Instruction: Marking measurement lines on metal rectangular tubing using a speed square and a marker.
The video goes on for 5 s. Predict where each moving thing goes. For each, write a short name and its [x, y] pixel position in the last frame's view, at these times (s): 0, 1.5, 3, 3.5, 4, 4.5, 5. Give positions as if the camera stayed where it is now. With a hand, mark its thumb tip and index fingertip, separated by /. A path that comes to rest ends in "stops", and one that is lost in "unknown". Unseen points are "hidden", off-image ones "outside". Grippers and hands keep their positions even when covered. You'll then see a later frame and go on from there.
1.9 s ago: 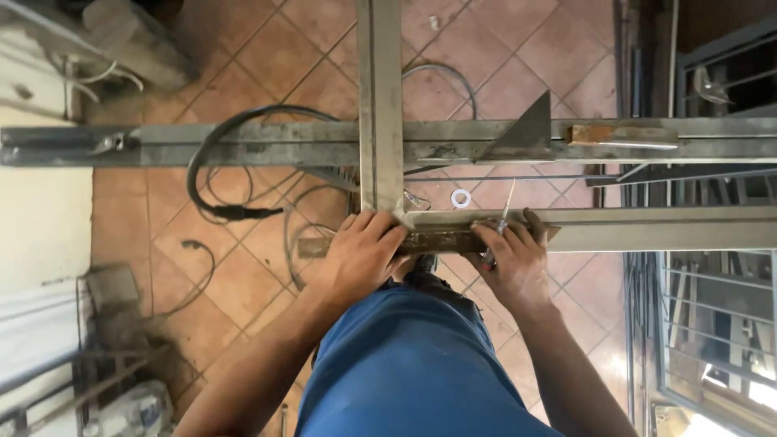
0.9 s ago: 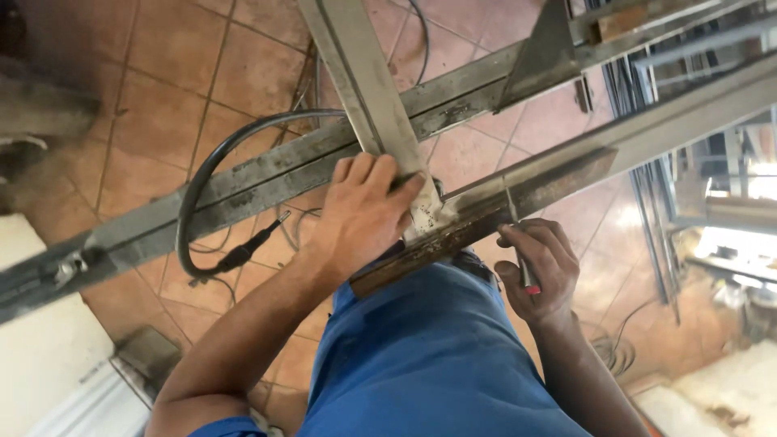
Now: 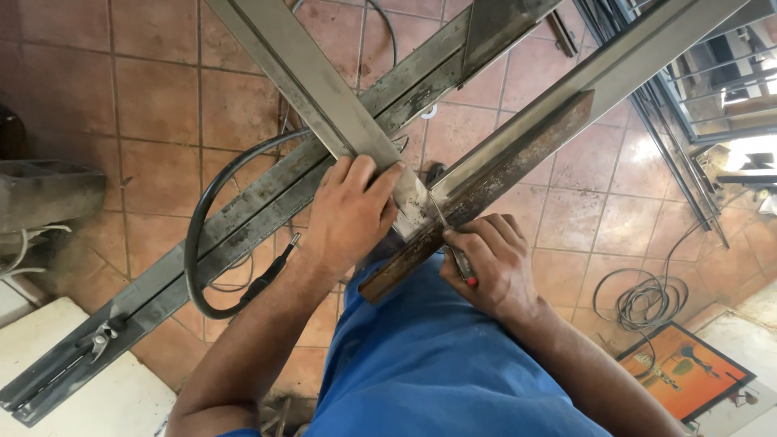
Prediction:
red-capped scribe tool: [458, 252] [451, 255] outside [739, 61] [726, 66] [650, 180] [525, 310]
left hand: [385, 194]/[401, 168] [388, 187]/[396, 175] [644, 117]/[634, 97] [673, 122]/[660, 118] [650, 146]/[638, 144] [552, 223]/[553, 231] [439, 300]/[441, 313]
right hand: [443, 252]/[446, 236] [440, 250]/[435, 247] outside/[758, 51] outside/[734, 64] [752, 19]/[715, 60] [655, 183]/[608, 206] [518, 342]/[481, 327]

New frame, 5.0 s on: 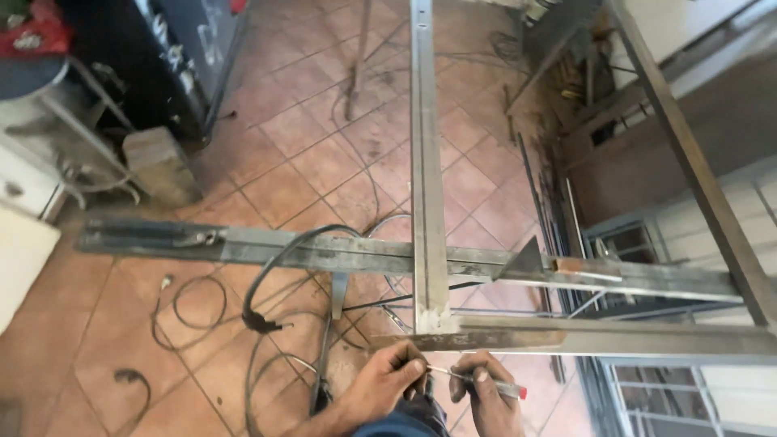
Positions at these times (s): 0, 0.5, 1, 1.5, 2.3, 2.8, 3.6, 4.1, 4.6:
red-capped scribe tool: [486, 384] [460, 430] [563, 413] [645, 338] [626, 328] stops
left hand: [425, 363]/[420, 374] [394, 353]/[388, 371] [467, 369]/[461, 378] [545, 345]/[530, 330] [549, 354]/[531, 321] stops
right hand: [482, 372]/[455, 371] [437, 420]/[434, 411] [549, 404]/[537, 393] [622, 323]/[628, 313] [612, 317]/[612, 309] stops

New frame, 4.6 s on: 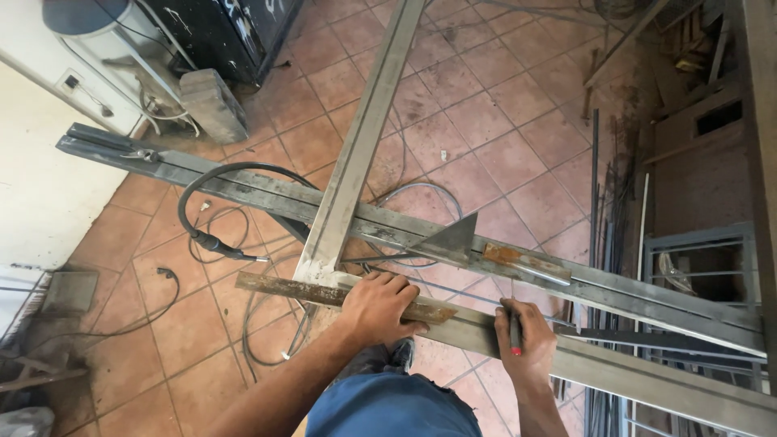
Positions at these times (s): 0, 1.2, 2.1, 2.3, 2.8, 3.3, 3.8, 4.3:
red-capped scribe tool: [515, 329] [516, 329] [519, 330] [517, 331] [490, 310] [479, 307] [474, 302] [482, 310]
left hand: [425, 330]/[412, 295] [425, 332]/[413, 297] [425, 332]/[412, 298] [424, 331]/[413, 297] [405, 338]/[410, 297] [315, 314]/[319, 279] [310, 247]/[315, 223] [335, 228]/[337, 205]
right hand: [500, 313]/[504, 302] [502, 314]/[506, 303] [505, 314]/[507, 304] [505, 314]/[508, 304] [479, 294]/[484, 284] [471, 291]/[478, 286] [467, 287]/[476, 279] [477, 293]/[484, 286]

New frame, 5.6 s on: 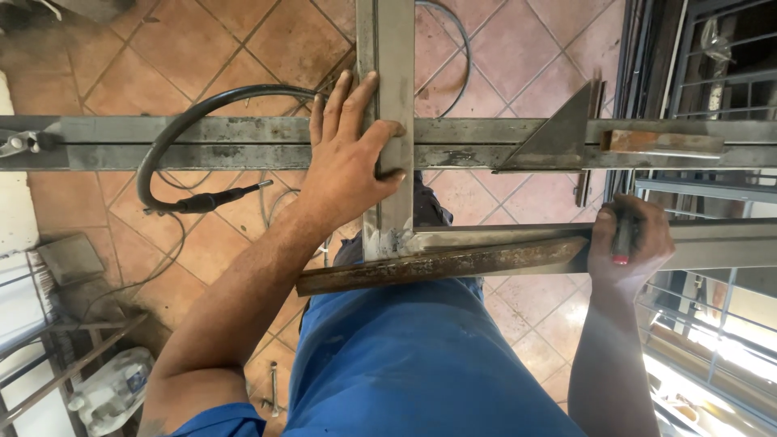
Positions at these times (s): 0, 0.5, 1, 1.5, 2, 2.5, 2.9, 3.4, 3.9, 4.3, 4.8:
left hand: [399, 177]/[396, 138] [400, 176]/[397, 138] [399, 187]/[398, 146] [397, 214]/[387, 200] [454, 284]/[460, 251] [449, 279]/[457, 253] stops

